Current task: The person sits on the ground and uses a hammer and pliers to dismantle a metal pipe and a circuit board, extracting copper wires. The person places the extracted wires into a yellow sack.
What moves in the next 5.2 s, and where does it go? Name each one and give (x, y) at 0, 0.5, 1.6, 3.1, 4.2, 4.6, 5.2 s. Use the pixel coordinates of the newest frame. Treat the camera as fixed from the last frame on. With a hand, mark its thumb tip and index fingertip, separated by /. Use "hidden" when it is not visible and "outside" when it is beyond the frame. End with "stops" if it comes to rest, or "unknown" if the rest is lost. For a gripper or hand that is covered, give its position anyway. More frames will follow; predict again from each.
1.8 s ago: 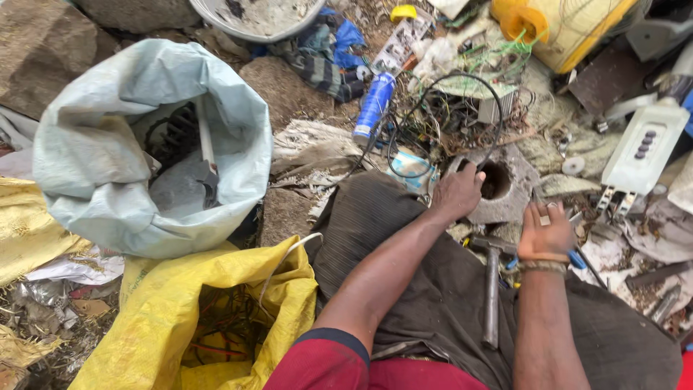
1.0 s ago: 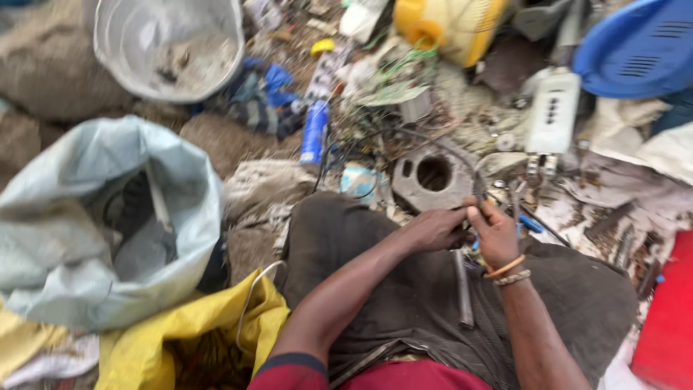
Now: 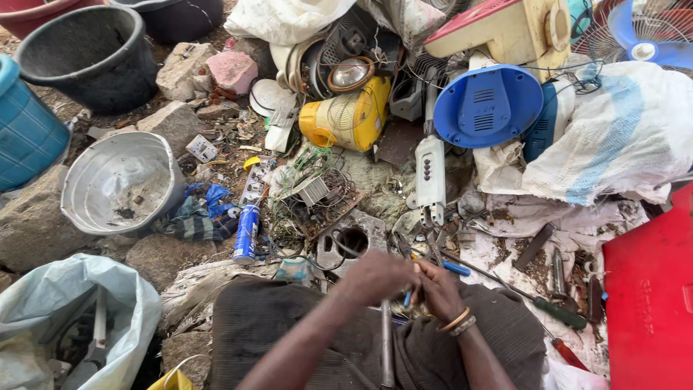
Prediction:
black cable: (352, 256) (474, 270) (407, 270) outside hidden hidden hidden
finned metal heat sink assembly with green wires: (312, 190) (312, 190) (312, 190) (312, 190) (325, 188) (265, 170) (266, 163)
brown circuit board with copper wires: (328, 211) (328, 211) (328, 211) (328, 211) (328, 211) (328, 211) (350, 231)
left hand: (406, 280)/(398, 281) (408, 317)/(414, 309) (356, 277)/(374, 280) outside (319, 201)/(319, 178) (274, 189)/(245, 175) (278, 191)/(251, 175)
right hand: (416, 265)/(408, 265) (500, 250)/(489, 246) (440, 260)/(419, 277) (353, 283)/(353, 288) (381, 316)/(388, 312) (354, 226)/(377, 217) (389, 238)/(398, 234)

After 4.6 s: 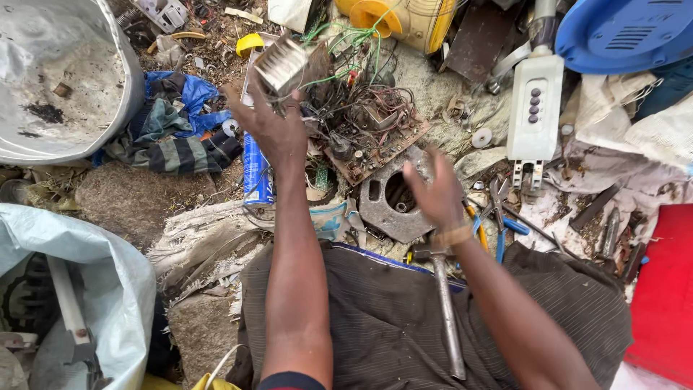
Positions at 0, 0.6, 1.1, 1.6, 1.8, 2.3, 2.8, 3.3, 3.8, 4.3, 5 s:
finned metal heat sink assembly with green wires: (284, 65) (288, 54) (311, 97) stops
brown circuit board with copper wires: (374, 135) (407, 175) (407, 195) (402, 184) (403, 184) (404, 166) (407, 166) (407, 175) (410, 181) (414, 179) (417, 179)
blue-handled metal snips: (493, 214) (493, 214) (493, 214) (482, 220) (486, 222) (527, 241) (528, 261) (464, 243) (455, 238) (452, 233) (440, 227)
left hand: (293, 96)/(250, 70) (299, 101)/(259, 71) (321, 157)/(302, 126) (393, 207)/(394, 199) (400, 205)/(397, 198) (400, 189)/(390, 180) (399, 190)/(395, 184) (400, 204)/(412, 190) (391, 193)/(391, 175) (404, 208)/(393, 190) (409, 205)/(400, 199)
right hand: (408, 166)/(432, 152) (450, 186)/(457, 178) (479, 220)/(499, 216) (483, 220)/(497, 205) (485, 219)/(489, 210) (513, 230)/(518, 210) (487, 258)/(494, 206) (488, 264)/(474, 218) (473, 258)/(464, 214) (479, 253)/(462, 209) (459, 244)/(444, 201)

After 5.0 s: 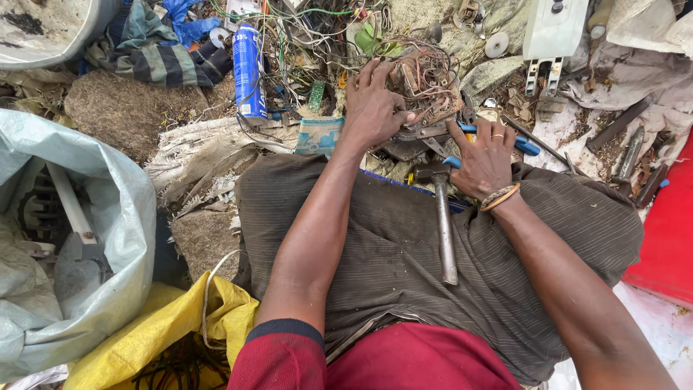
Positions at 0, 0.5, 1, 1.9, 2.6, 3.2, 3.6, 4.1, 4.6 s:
brown circuit board with copper wires: (420, 89) (422, 90) (421, 90) (423, 90) (408, 96) (413, 103) (404, 112) (404, 118) (401, 122)
blue-handled metal snips: (442, 135) (448, 138) (450, 139) (448, 136) (489, 129) (480, 131) (479, 133) (477, 139) (458, 145)
left hand: (412, 121)/(402, 114) (411, 123)/(401, 109) (410, 125)/(398, 113) (409, 123)/(402, 114) (402, 104)/(386, 101) (436, 93)/(455, 64) (430, 87)/(429, 97) (432, 105)/(437, 105) (439, 94)/(437, 94)
right hand: (464, 164)/(449, 117) (450, 165)/(451, 130) (464, 170)/(467, 117) (461, 160)/(465, 120) (511, 163)/(523, 114) (504, 170)/(518, 125) (500, 168)/(519, 123) (496, 169)/(512, 127) (478, 169)/(492, 148)

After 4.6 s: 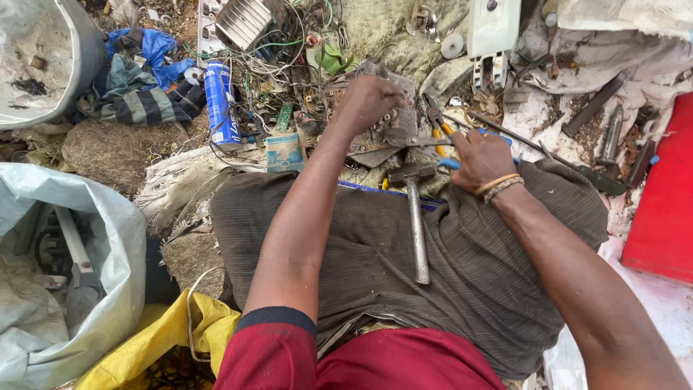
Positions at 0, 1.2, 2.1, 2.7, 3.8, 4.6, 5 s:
brown circuit board with copper wires: (368, 130) (363, 132) (369, 130) (364, 132) (362, 129) (342, 143) (342, 143)
blue-handled metal snips: (431, 145) (428, 137) (430, 143) (432, 135) (441, 127) (438, 126) (429, 144)
left hand: (401, 99)/(401, 99) (399, 103)/(389, 113) (395, 107)/(393, 104) (408, 99)/(403, 99) (392, 141)/(378, 117) (365, 121)/(370, 113) (366, 123)/(370, 115)
right hand: (453, 166)/(465, 145) (434, 162)/(456, 129) (428, 166)/(450, 138) (451, 159)/(453, 121) (455, 156)/(469, 123) (455, 155)/(469, 114) (456, 167)/(455, 124)

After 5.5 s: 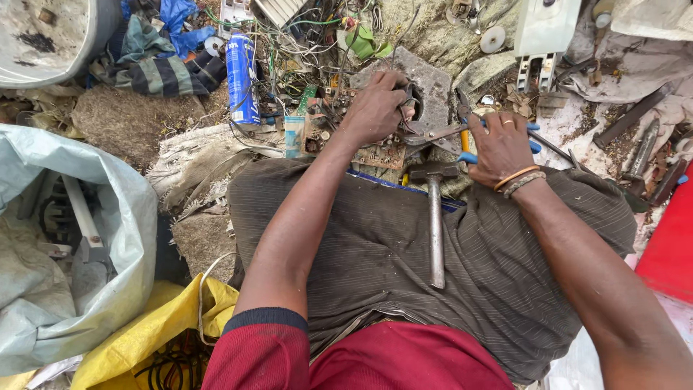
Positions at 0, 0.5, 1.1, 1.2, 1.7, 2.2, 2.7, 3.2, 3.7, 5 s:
blue-handled metal snips: (449, 136) (448, 143) (457, 137) (456, 134) (457, 135) (450, 138) (449, 141) (464, 134) (452, 142) (450, 148)
left hand: (399, 110)/(403, 102) (413, 114)/(400, 100) (393, 100)/(392, 97) (401, 105)/(396, 85) (419, 112)/(413, 86) (417, 109)/(415, 83) (417, 107)/(416, 84) (415, 90)/(400, 52) (401, 74)/(392, 58) (342, 50)/(351, 54)
right hand: (472, 163)/(473, 120) (477, 170)/(479, 141) (479, 166)/(490, 125) (481, 165)/(489, 122) (482, 166)/(486, 123) (471, 167)/(477, 120) (471, 168)/(477, 134) (485, 163)/(496, 126) (480, 174)/(484, 130) (474, 174)/(479, 138)

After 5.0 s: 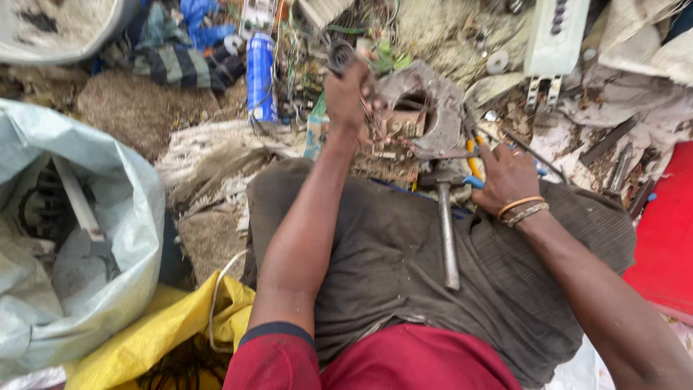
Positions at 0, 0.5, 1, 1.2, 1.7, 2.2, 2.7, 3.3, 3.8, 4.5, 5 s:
brown circuit board with copper wires: (384, 139) (383, 141) (382, 143) (374, 141) (376, 144) (369, 142) (415, 145) (409, 143) (406, 158) (404, 161) (428, 112)
blue-handled metal snips: (455, 159) (444, 139) (437, 140) (443, 148) (437, 153) (440, 153) (467, 146) (466, 148) (479, 127) (468, 139) (449, 175)
left hand: (369, 57)/(375, 63) (345, 46)/(362, 58) (335, 42)/(351, 57) (363, 64)/(369, 68) (369, 153)/(386, 123) (364, 148)/(365, 128) (410, 123)/(408, 105) (386, 91)/(390, 97) (399, 99)/(387, 102) (397, 88)/(393, 104) (347, 60)/(367, 77)
right hand: (477, 185)/(483, 151) (469, 159)/(478, 125) (457, 159)/(466, 131) (466, 175)/(474, 135) (452, 182)/(465, 144) (450, 179)/(466, 144) (474, 179)/(500, 142) (476, 182)/(495, 147) (514, 147)/(504, 109) (491, 166)/(502, 137) (475, 206)/(483, 165)

